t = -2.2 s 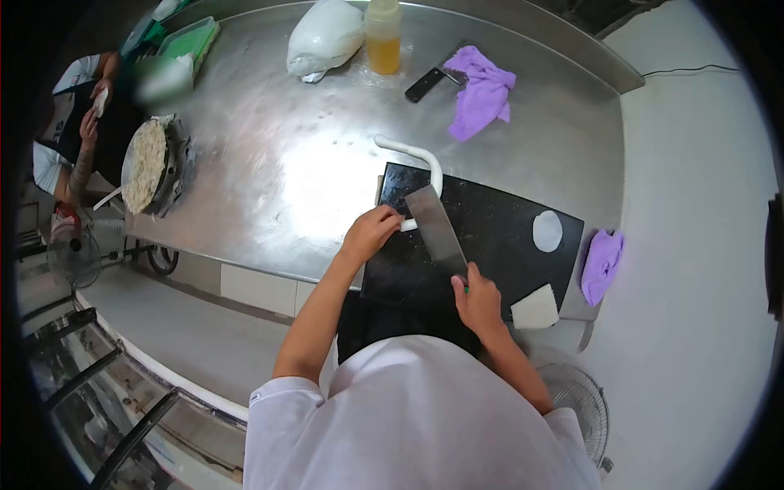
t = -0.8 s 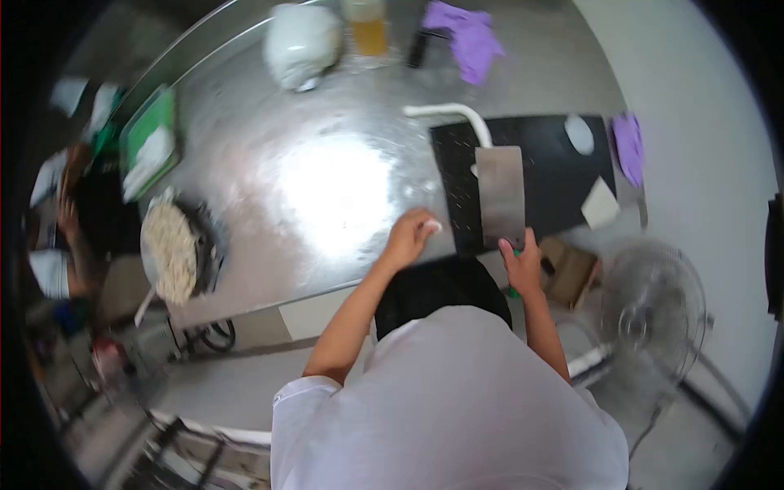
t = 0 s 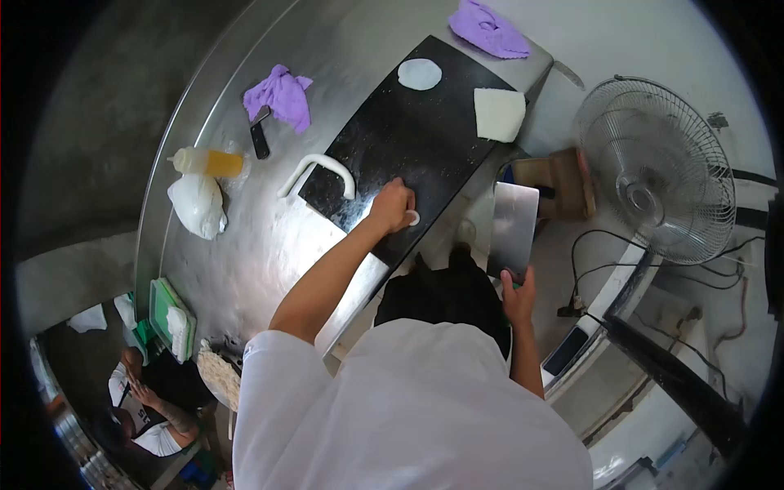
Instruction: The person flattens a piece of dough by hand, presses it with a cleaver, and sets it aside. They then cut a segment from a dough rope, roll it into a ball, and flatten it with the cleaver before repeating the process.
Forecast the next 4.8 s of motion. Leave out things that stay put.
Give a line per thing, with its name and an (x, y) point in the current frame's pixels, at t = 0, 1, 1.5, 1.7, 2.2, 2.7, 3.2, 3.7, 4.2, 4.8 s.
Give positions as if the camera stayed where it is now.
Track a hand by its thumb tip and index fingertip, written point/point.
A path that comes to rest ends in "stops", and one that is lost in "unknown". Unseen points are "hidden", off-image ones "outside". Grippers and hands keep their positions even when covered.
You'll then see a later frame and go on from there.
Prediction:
green-handled cleaver: (512, 233) (510, 173) (505, 115) (503, 125) (530, 171) (489, 276) (425, 211) (424, 206) (431, 210) (446, 196)
small piece of white dough: (413, 218) hidden hidden hidden hidden (420, 202) stops
left hand: (410, 218)/(410, 194) (448, 182)/(438, 138) (455, 189)/(441, 152) (460, 194)/(446, 158) (453, 173)/(441, 147) (433, 153)/(410, 128) (443, 198)/(433, 148) (444, 206)/(460, 158) (448, 216)/(472, 172) (464, 200)/(483, 157)
right hand: (503, 268)/(512, 264) (512, 199)/(510, 194) (504, 129)/(509, 138) (508, 135)/(511, 144) (523, 192)/(526, 207) (476, 296)/(483, 310) (436, 234)/(455, 211) (422, 234)/(449, 213) (423, 237)/(452, 221) (442, 225)/(468, 204)

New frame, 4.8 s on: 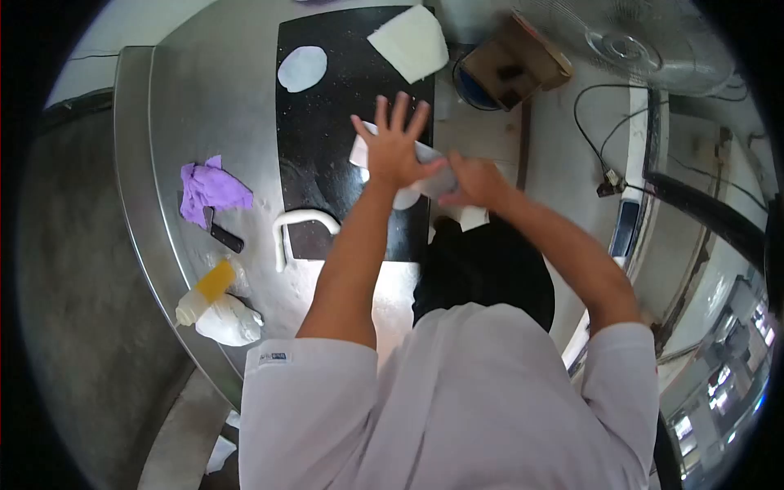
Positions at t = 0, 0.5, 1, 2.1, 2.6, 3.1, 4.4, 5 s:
green-handled cleaver: (423, 168) (416, 149) (414, 149) (410, 140) (414, 137) (406, 155) (447, 251) (410, 212)
left hand: (443, 158)/(430, 102) (430, 126)/(386, 82) (426, 129)/(384, 86) (430, 126)/(392, 77) (429, 123)/(406, 69) (423, 149)/(426, 94) (395, 167)/(407, 161) (379, 184)/(389, 175)
right hand: (439, 199)/(450, 158) (444, 167)/(438, 124) (451, 167)/(438, 124) (447, 162)/(433, 118) (444, 164)/(433, 120) (431, 187)/(439, 143) (475, 277)/(482, 250) (428, 230)/(435, 208)

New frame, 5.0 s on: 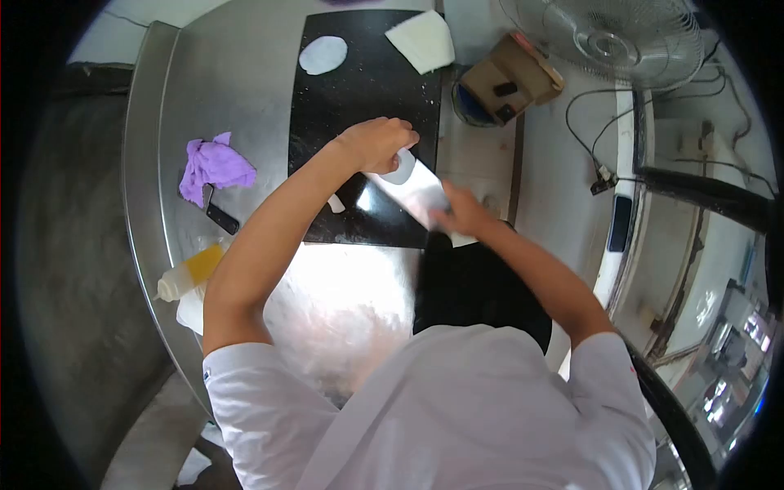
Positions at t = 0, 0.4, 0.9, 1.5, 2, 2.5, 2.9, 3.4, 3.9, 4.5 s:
green-handled cleaver: (414, 192) (442, 188) (418, 131) (384, 94) (262, 162) (290, 288) (305, 325) (284, 333) (271, 317) (279, 325)
black-handled knife: (216, 212) (216, 212) (216, 212) (216, 212) (216, 212) (216, 212) (211, 205) (188, 195) (290, 321) (278, 330)
small piece of white dough: (398, 165) (329, 136) (314, 66) (317, 61) stops
left hand: (388, 154)/(398, 145) (312, 139)/(306, 126) (310, 69)/(305, 61) (280, 105)/(260, 103) (362, 161)/(355, 158) (361, 277)/(362, 283) (363, 334)/(363, 335) (336, 340)/(341, 343) (321, 318)/(334, 323) (332, 325)/(341, 330)
right hand: (431, 210)/(438, 190) (470, 215)/(475, 194) (458, 136)/(457, 123) (425, 97)/(420, 86) (304, 183)/(295, 169) (253, 226)/(230, 209) (230, 233)/(219, 218) (202, 203)/(212, 203) (300, 288)/(299, 265) (288, 302)/(282, 277)

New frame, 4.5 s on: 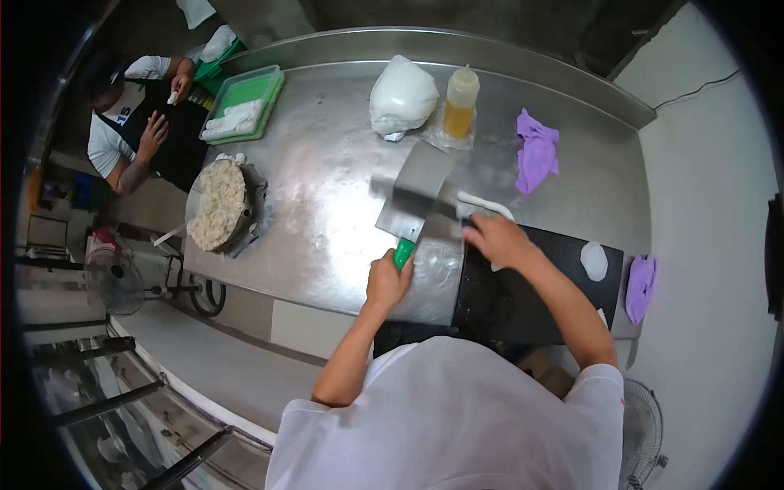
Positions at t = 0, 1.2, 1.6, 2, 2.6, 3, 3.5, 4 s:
green-handled cleaver: (413, 196) (409, 215) (402, 205) (382, 191) (369, 209) (364, 224) (376, 221) (397, 220)
black-handled knife: (423, 203) (445, 181) (480, 138) (470, 253) (398, 227) (384, 220) (376, 244) (405, 207)
left hand: (411, 255)/(398, 258) (412, 270)/(404, 271) (411, 267)/(400, 272) (404, 258)/(398, 269) (374, 287)/(369, 289) (361, 303)/(356, 305) (372, 305)/(368, 305) (386, 297)/(381, 296)
right hand: (461, 231)/(475, 226) (487, 213)/(503, 210) (508, 175)/(516, 180) (472, 259)/(472, 259) (452, 250)/(460, 240) (439, 236)/(449, 230) (438, 250)/(445, 235) (452, 231)/(457, 229)

